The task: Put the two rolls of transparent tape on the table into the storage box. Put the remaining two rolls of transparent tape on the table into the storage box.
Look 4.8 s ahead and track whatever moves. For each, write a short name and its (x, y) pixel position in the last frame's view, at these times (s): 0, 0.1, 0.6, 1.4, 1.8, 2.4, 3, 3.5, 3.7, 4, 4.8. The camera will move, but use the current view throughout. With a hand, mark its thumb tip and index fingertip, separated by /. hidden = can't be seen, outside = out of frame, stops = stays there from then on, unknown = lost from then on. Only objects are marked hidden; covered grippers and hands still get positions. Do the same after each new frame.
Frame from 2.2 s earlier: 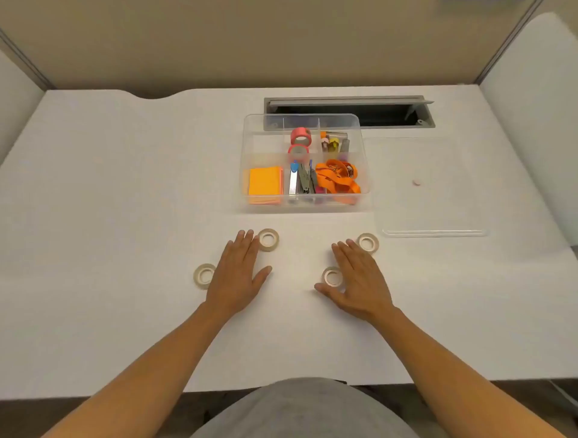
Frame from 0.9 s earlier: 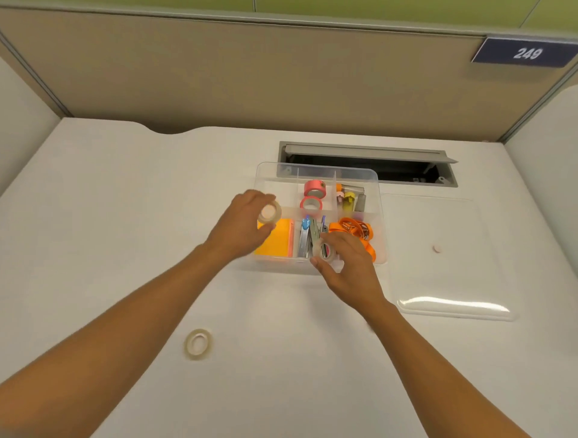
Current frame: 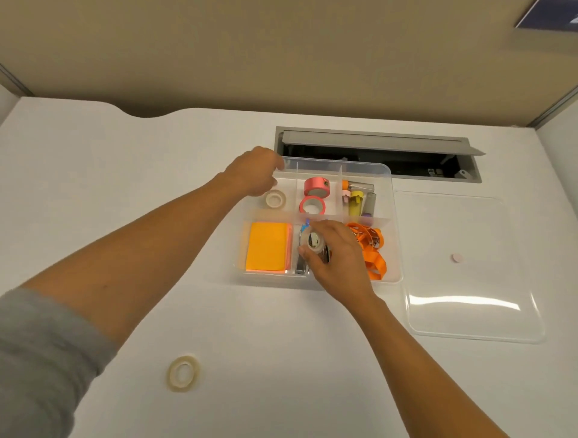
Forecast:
transparent tape roll: (312, 240) (310, 230) (270, 197) (268, 199) stops
transparent tape roll: (183, 373) (183, 373) (183, 373) (183, 373) (183, 373) (183, 373) (183, 373) (197, 370) (202, 368) (211, 366) (272, 180)
transparent tape roll: (391, 343) (391, 343) (391, 343) (391, 343) (391, 343) (391, 343) (391, 343) (382, 345) (376, 352) (351, 344) (327, 236)
left hand: (275, 182)/(280, 164) (265, 173)/(266, 157) (249, 201)/(242, 185) (249, 202)/(243, 186) (249, 202)/(243, 186) (249, 201)/(241, 185) (223, 280)/(212, 264) (206, 376)/(200, 343) (204, 382)/(203, 356) (224, 369)/(221, 343) (284, 186)/(269, 162)
right hand: (301, 246)/(310, 222) (296, 234)/(303, 212) (278, 203)/(259, 183) (269, 201)/(261, 195) (267, 203)/(260, 197) (282, 200)/(259, 175) (365, 288)/(375, 261) (381, 362)/(384, 332) (368, 366)/(375, 334) (341, 355)/(351, 324) (321, 239)/(332, 217)

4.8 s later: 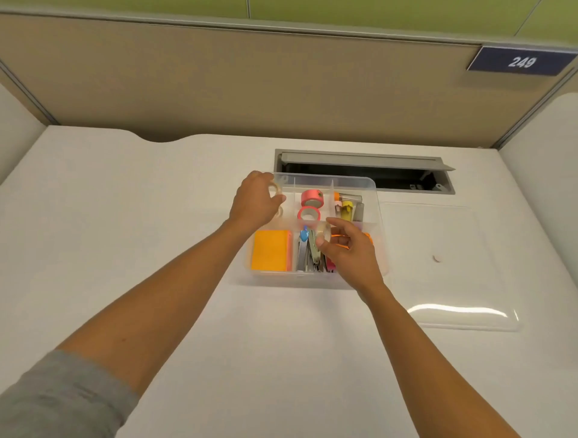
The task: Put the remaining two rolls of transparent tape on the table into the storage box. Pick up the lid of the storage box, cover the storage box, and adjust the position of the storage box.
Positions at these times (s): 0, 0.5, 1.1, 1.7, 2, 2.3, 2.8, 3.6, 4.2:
transparent tape roll: (323, 234) (320, 226) (306, 210) (273, 193) stops
left hand: (285, 194)/(272, 175) (290, 192)/(278, 188) (257, 181)/(255, 175) (249, 195)/(247, 192) (249, 195)/(248, 192) (249, 195)/(247, 191) (249, 194)/(247, 191) (251, 199)/(245, 193) (255, 252)/(244, 237)
right hand: (318, 236)/(326, 219) (315, 230)/(323, 213) (301, 216)/(306, 196) (278, 204)/(267, 187) (274, 207)/(266, 190) (276, 205)/(270, 190) (276, 205)/(274, 192) (343, 192)/(347, 183) (448, 312)/(478, 307)

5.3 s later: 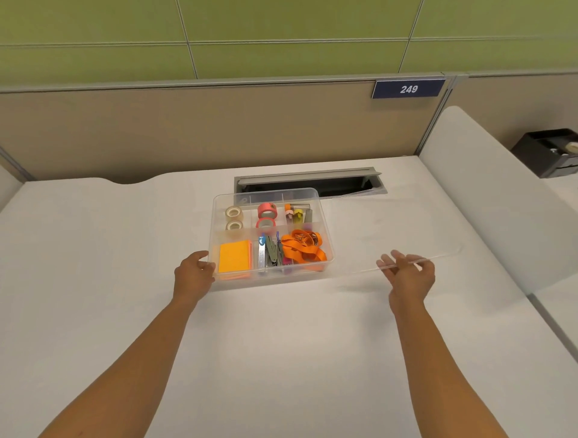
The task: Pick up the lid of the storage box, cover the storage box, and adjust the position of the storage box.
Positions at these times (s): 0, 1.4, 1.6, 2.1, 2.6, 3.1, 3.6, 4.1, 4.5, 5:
clear plastic lid: (390, 233) (269, 223) (269, 224) (270, 230) (270, 229) (270, 229) (270, 230) (270, 232) stops
left hand: (211, 263)/(207, 253) (197, 259)/(202, 254) (204, 261)/(207, 256) (203, 258)/(208, 251) (209, 256)/(206, 243) (213, 255)/(206, 243) (223, 224)/(206, 214) (242, 224)/(215, 210) (234, 207)/(214, 204) (258, 208)/(248, 191)
right hand: (396, 259)/(408, 258) (346, 242)/(338, 224) (338, 232)/(337, 224) (332, 238)/(332, 231) (326, 241)/(329, 228) (325, 240)/(328, 228) (312, 213)/(321, 203) (300, 213)/(316, 200) (299, 202)/(314, 197) (267, 203)/(272, 188)

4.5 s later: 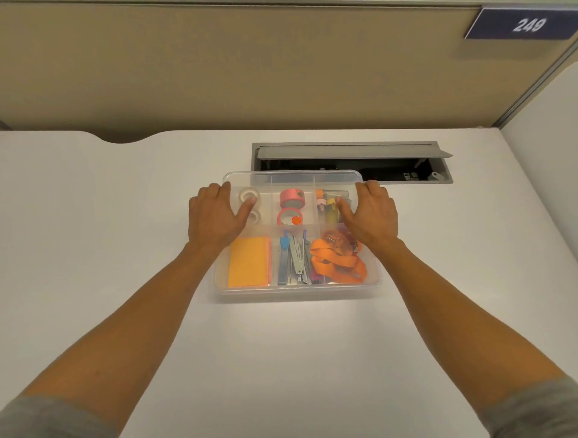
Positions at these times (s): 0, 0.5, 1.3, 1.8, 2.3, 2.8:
left hand: (251, 197)/(225, 188) (283, 199)/(270, 171) (285, 202)/(269, 170) (285, 201)/(267, 173) (233, 216)/(221, 207) (212, 228)/(218, 234)
right hand: (340, 196)/(359, 187) (296, 192)/(303, 168) (326, 189)/(343, 168) (338, 194)/(355, 177) (365, 222)/(377, 214) (375, 228)/(366, 232)

